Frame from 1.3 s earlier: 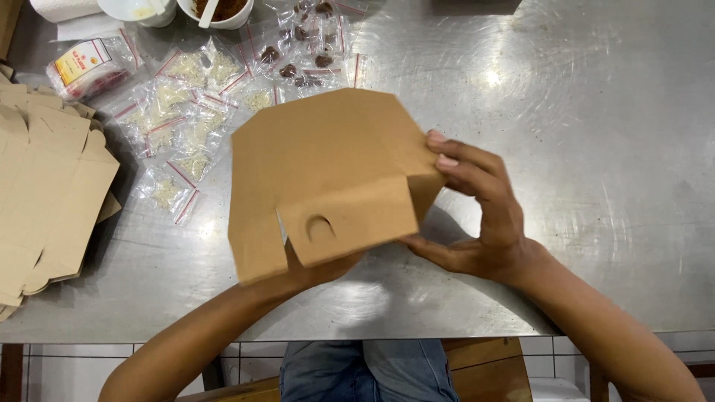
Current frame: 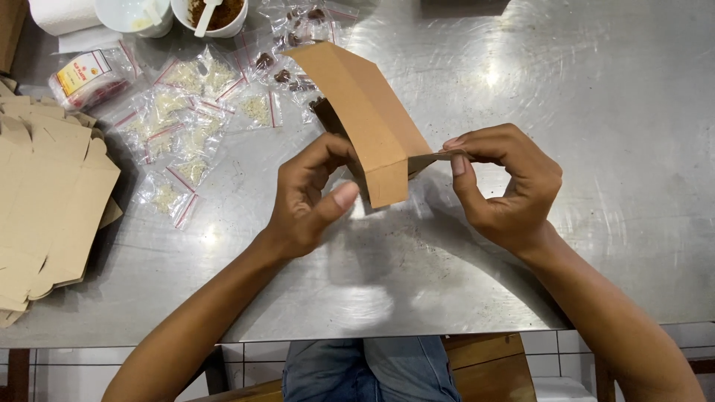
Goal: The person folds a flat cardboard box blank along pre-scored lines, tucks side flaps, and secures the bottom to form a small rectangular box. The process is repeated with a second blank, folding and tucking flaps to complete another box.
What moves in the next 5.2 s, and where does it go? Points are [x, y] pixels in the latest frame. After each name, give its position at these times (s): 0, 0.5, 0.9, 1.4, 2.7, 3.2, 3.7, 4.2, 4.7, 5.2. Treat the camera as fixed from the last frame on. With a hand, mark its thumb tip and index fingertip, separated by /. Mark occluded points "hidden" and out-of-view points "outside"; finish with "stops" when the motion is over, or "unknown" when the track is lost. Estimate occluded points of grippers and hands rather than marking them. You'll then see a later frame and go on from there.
brown cardboard box: [366, 125] [366, 114] [354, 119] [348, 118] [335, 133] [337, 134] [343, 136] [332, 136] [339, 141] [345, 126]
left hand: [357, 185]/[365, 166] [381, 171]/[380, 158] [394, 183]/[394, 177] [391, 178]/[387, 169] [403, 189]/[396, 183] [402, 190]/[398, 181] [402, 194]/[402, 187] [403, 189]/[397, 181] [407, 199]/[396, 189] [397, 193]/[367, 169]
right hand: [456, 151]/[454, 149] [443, 171]/[444, 161] [424, 184]/[426, 175] [429, 173]/[438, 166] [414, 182]/[417, 172] [421, 179]/[420, 167] [417, 185]/[423, 177] [413, 192]/[405, 176] [406, 188]/[442, 148] [398, 195]/[424, 159]

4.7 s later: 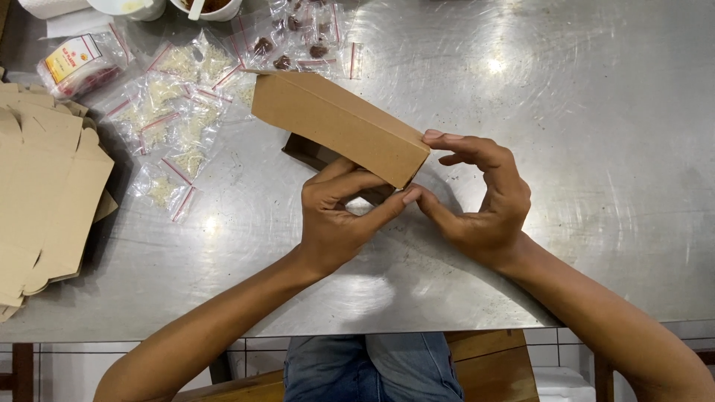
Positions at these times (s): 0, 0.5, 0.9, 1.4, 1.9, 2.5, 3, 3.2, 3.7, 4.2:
brown cardboard box: [342, 133] [349, 117] [352, 121] [453, 105] [468, 131] [473, 131] [477, 130] [477, 122] [474, 132] [475, 139]
left hand: [414, 194]/[402, 184] [403, 188]/[372, 162] [409, 189]/[381, 163] [353, 129]/[319, 86] [377, 149]/[372, 141] [375, 167]/[388, 145] [387, 168]/[381, 162] [389, 176]/[385, 164] [401, 187]/[401, 176] [407, 191]/[404, 178]
right hand: [413, 183]/[452, 141] [403, 190]/[432, 152] [407, 181]/[438, 148] [531, 87]/[549, 44] [526, 96]/[569, 46] [435, 185]/[446, 171] [437, 183]/[445, 169] [443, 166]/[463, 165] [435, 181]/[440, 172] [425, 184]/[429, 175]

